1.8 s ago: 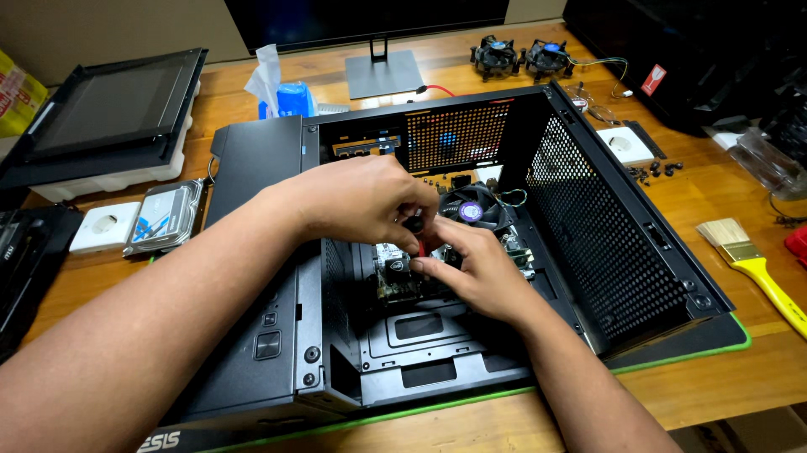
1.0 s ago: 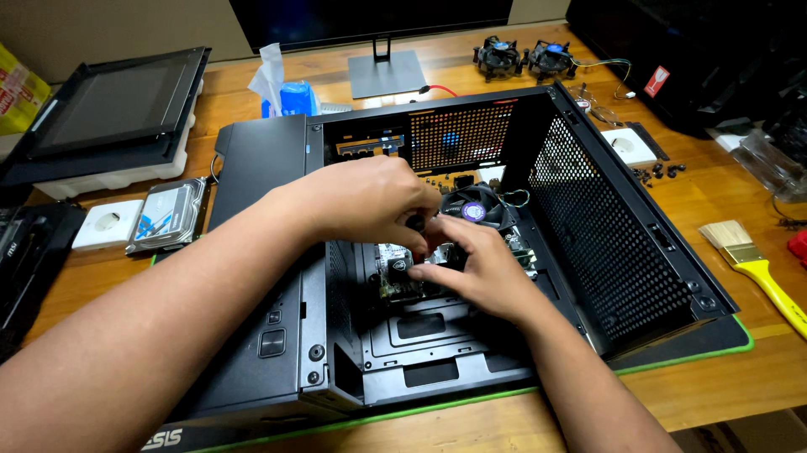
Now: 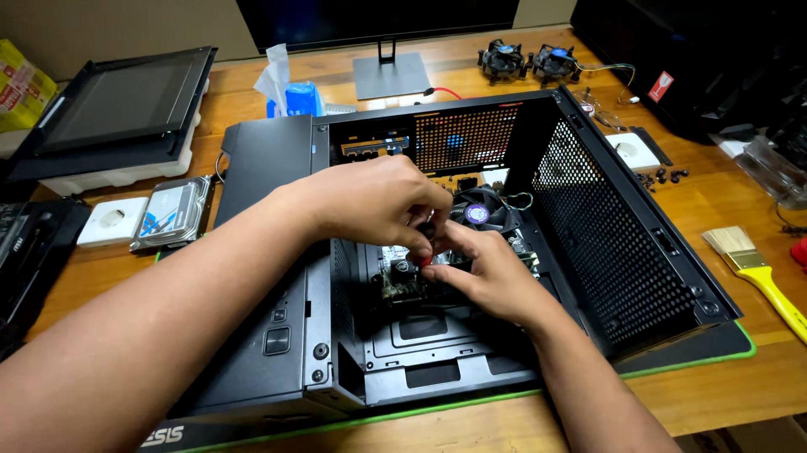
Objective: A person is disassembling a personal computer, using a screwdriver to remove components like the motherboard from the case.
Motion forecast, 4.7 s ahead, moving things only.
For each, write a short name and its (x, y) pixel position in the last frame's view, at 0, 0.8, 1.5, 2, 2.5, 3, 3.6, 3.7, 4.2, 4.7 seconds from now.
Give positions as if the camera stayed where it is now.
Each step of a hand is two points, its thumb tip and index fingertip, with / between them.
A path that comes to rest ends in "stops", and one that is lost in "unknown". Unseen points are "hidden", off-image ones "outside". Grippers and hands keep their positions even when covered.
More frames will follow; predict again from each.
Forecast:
red and black screwdriver: (426, 253) (422, 251) (424, 251) (422, 253) (423, 253) (425, 253) (426, 251) (425, 251) (429, 246) (425, 229)
left hand: (432, 257)/(432, 232) (432, 259)/(432, 233) (425, 260)/(431, 235) (426, 262)/(430, 238) (429, 259)/(433, 237) (430, 260)/(432, 238) (427, 258)/(435, 237) (427, 260)/(431, 238) (437, 249)/(438, 228) (436, 212)/(432, 195)
right hand: (421, 272)/(418, 254) (416, 279)/(427, 260) (417, 274)/(425, 260) (418, 275)/(425, 263) (422, 273)/(432, 261) (420, 273)/(431, 262) (419, 274)/(420, 256) (419, 274)/(421, 255) (423, 289)/(434, 264) (418, 301)/(434, 284)

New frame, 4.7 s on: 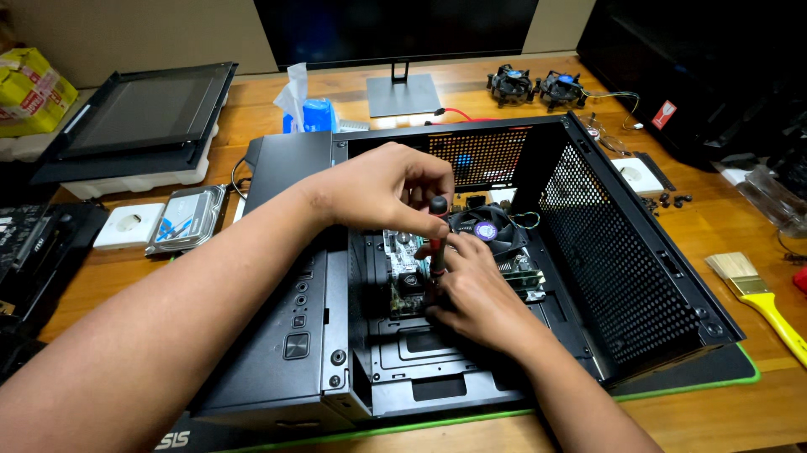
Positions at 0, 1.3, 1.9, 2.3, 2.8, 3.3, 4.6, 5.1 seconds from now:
red and black screwdriver: (436, 244) (434, 244) (431, 246) (430, 246) (431, 242) (427, 179) (416, 200) (426, 213)
left hand: (450, 229)/(446, 212) (446, 230)/(445, 214) (445, 235)/(443, 218) (447, 234)/(443, 218) (445, 232)/(443, 215) (428, 151)/(429, 157) (424, 172)/(423, 179) (435, 186)/(434, 185)
right hand: (426, 315)/(443, 299) (429, 314)/(436, 309) (431, 317)/(439, 305) (430, 320)/(438, 302) (436, 314)/(444, 300) (444, 296)/(457, 294) (643, 275)/(655, 274) (693, 251)/(696, 245)

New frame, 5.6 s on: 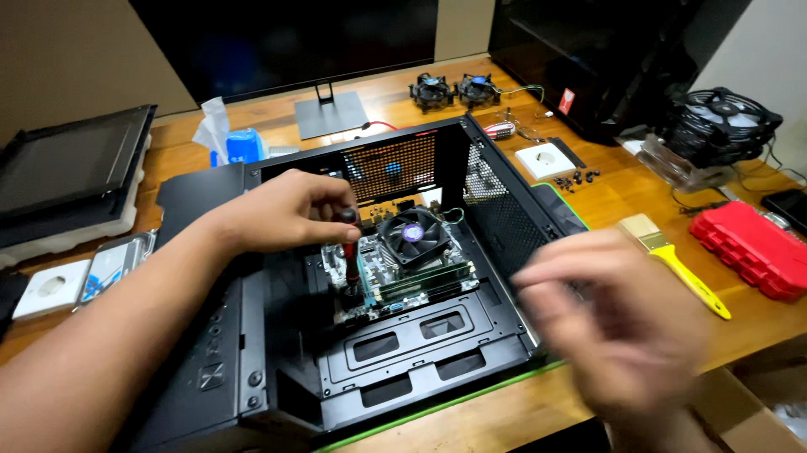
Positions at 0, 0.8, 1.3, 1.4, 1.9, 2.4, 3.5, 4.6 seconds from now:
red and black screwdriver: (349, 250) (329, 190) (331, 188) (340, 191) (398, 142) (413, 139) (405, 142) (369, 165)
left hand: (359, 235)/(348, 228) (332, 179)/(324, 161) (329, 187)/(329, 167) (331, 187)/(330, 167) (262, 121)/(268, 115) (264, 134)/(273, 141) (272, 138)/(279, 152) (280, 146)/(284, 153)
right hand: (556, 260)/(551, 262) (340, 204)/(338, 192) (338, 208)/(334, 189) (340, 206)/(334, 190) (379, 153)/(384, 147) (395, 147)/(404, 136) (386, 152)/(395, 140) (354, 179)/(361, 165)

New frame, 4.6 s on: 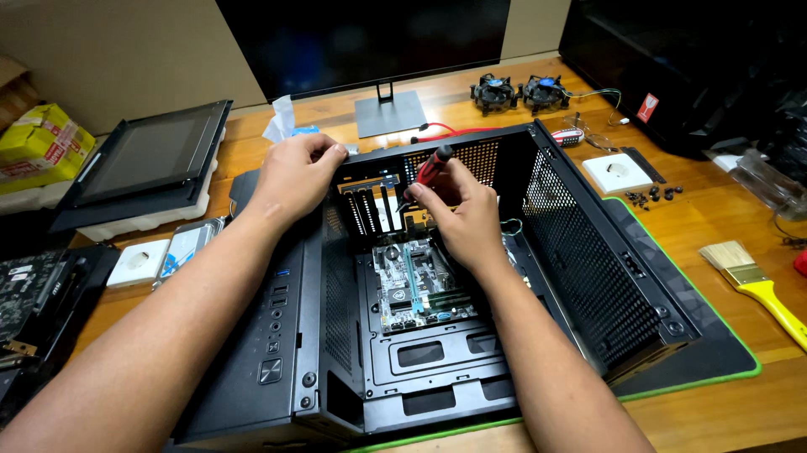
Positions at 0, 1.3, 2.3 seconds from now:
red and black screwdriver: (429, 174) (471, 156) (464, 157)
right hand: (413, 186)/(421, 172) (451, 164)/(463, 152) (446, 164)/(462, 146)

